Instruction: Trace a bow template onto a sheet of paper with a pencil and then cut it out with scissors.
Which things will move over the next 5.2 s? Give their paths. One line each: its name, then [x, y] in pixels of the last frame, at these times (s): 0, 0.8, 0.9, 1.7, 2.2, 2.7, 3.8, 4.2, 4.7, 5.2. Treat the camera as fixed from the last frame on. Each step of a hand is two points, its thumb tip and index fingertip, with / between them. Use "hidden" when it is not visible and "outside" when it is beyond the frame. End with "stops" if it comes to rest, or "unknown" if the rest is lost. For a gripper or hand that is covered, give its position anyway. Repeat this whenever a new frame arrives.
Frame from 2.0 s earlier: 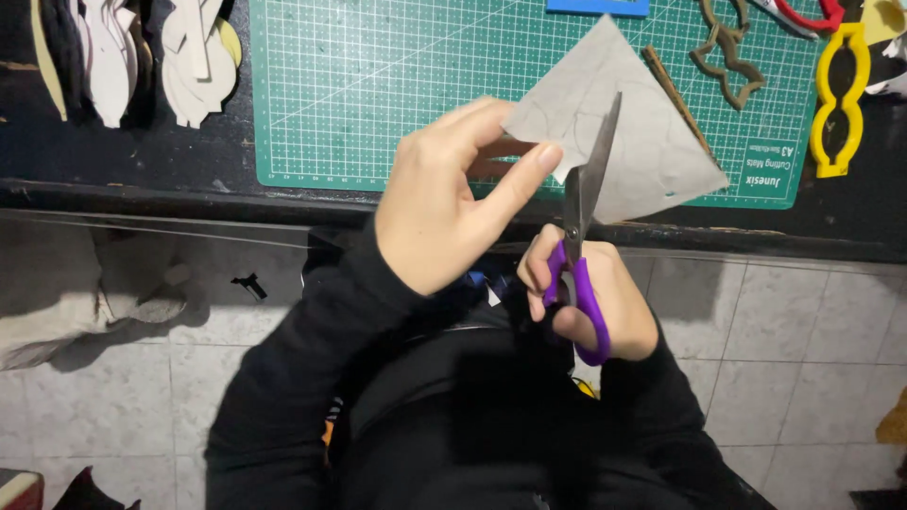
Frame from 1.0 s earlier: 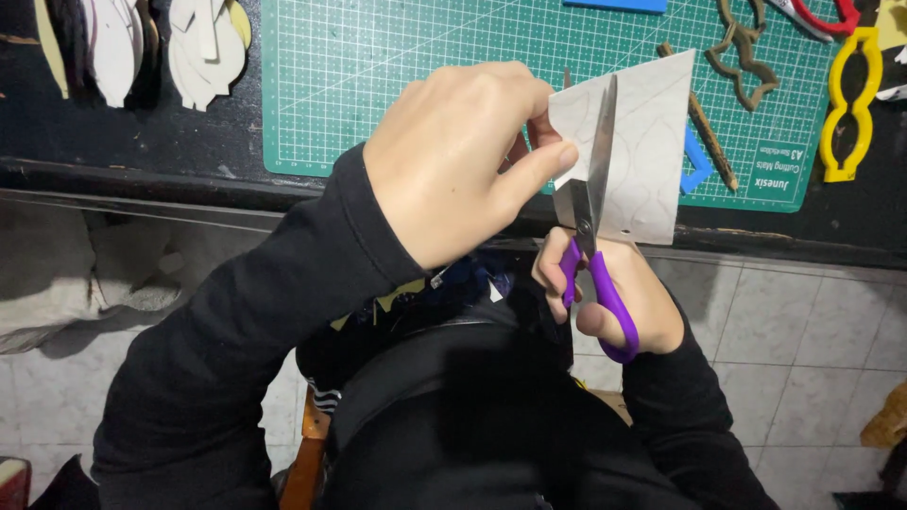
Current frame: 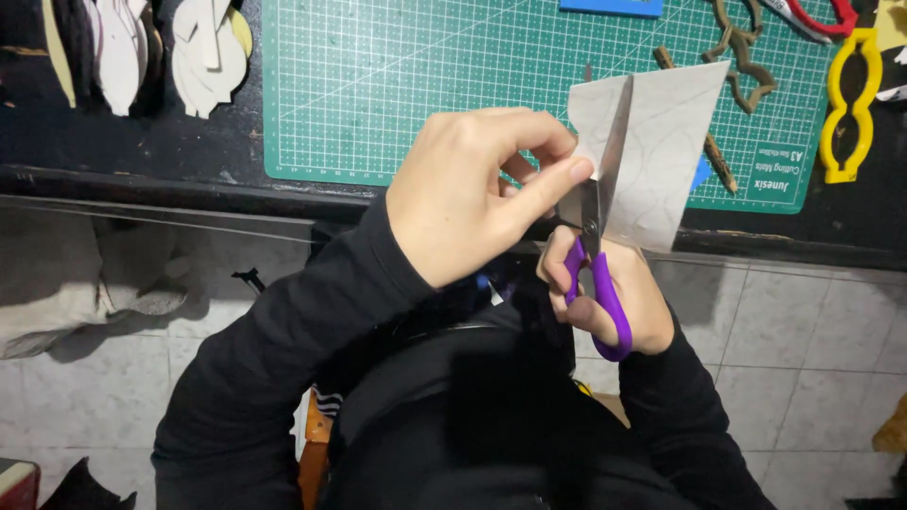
left hand: [585, 164]/[566, 164] [588, 178]/[571, 176] [589, 182]/[568, 180] [590, 181]/[582, 184] [587, 180]/[576, 180] [583, 186]/[572, 195] [589, 163]/[580, 157] [598, 168]/[584, 163] stops
right hand: [566, 305]/[569, 285] [564, 311]/[572, 286] [565, 311]/[578, 289] [579, 312]/[585, 277] [590, 310]/[600, 286] [582, 316]/[591, 280] [553, 308]/[579, 276] [550, 303]/[551, 271] [549, 298]/[547, 263] [538, 288]/[553, 267]

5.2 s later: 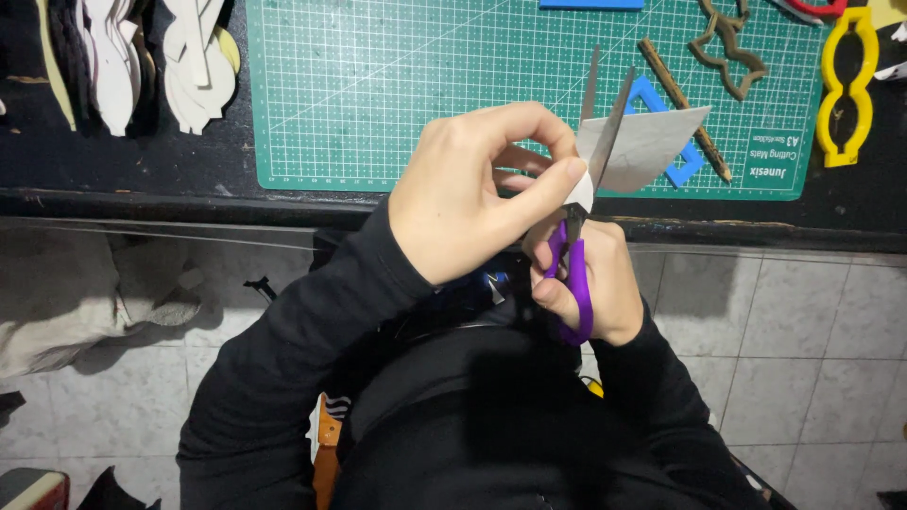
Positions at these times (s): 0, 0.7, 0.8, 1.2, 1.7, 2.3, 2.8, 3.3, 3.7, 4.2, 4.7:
purple-handled scissors: [575, 221] [578, 225] [578, 225] [584, 228] [586, 219] [585, 220] [590, 217] [594, 221] stops
white paper sheet: [639, 146] [639, 148] [639, 148] [649, 144] [650, 135] [646, 126] [654, 133] [637, 131] [640, 146] [632, 150] [621, 158]
left hand: [579, 164]/[567, 163] [583, 157]/[570, 154] [583, 157]/[567, 155] [586, 159]/[572, 155] [587, 170]/[581, 167] [586, 165]/[581, 161] [590, 159]/[591, 158] [583, 156]/[579, 153] [586, 165]/[580, 169] [585, 165]/[577, 170] [581, 167]/[568, 175]
right hand: [530, 288]/[549, 266] [534, 297]/[553, 268] [532, 296]/[552, 268] [544, 299]/[549, 268] [554, 303]/[542, 262] [559, 297]/[547, 274] [558, 300]/[535, 247] [559, 304]/[566, 278] [570, 312]/[555, 268] [565, 310]/[574, 287] [567, 314]/[578, 280]

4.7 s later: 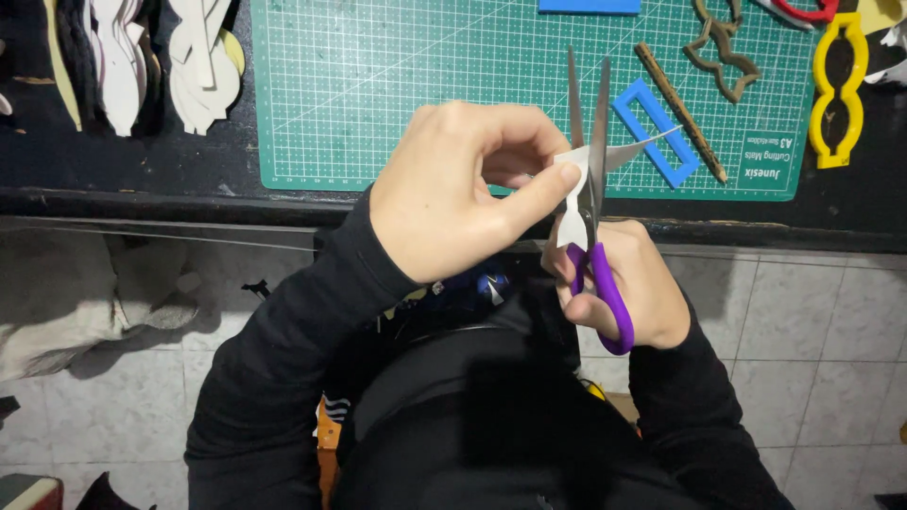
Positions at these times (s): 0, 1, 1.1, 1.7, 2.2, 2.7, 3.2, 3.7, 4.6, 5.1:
purple-handled scissors: [590, 227] [588, 133] [614, 105] [638, 131] [573, 245] [558, 236] [561, 241] [560, 235] [557, 238] [510, 251]
white paper sheet: [618, 153] [488, 97] stops
small white paper bow cutout: hidden [465, 139] [480, 158] [510, 174] [507, 169] [514, 179] [513, 182] [517, 187] [512, 193] [476, 225]
left hand: [578, 165]/[566, 174] [469, 144]/[456, 132] [481, 167]/[466, 147] [513, 188]/[512, 149] [519, 177]/[519, 171] [531, 186]/[523, 174] [536, 188]/[528, 179] [538, 193]/[532, 187] [536, 184]/[527, 179] [485, 218]/[483, 211]
right hand: [566, 311]/[575, 279] [545, 193]/[550, 203] [545, 162]/[549, 171] [555, 183]/[556, 182] [542, 333]/[547, 275] [528, 324]/[540, 276] [526, 318]/[551, 284] [526, 315]/[546, 275] [525, 317]/[547, 282] [485, 335]/[503, 298]

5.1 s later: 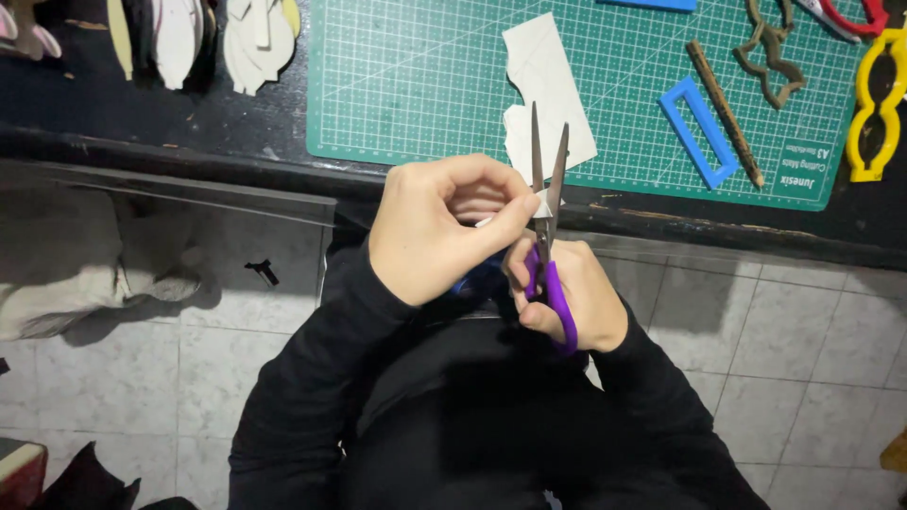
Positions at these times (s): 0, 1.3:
left hand: [531, 204]/[527, 198] [320, 80]/[306, 80]

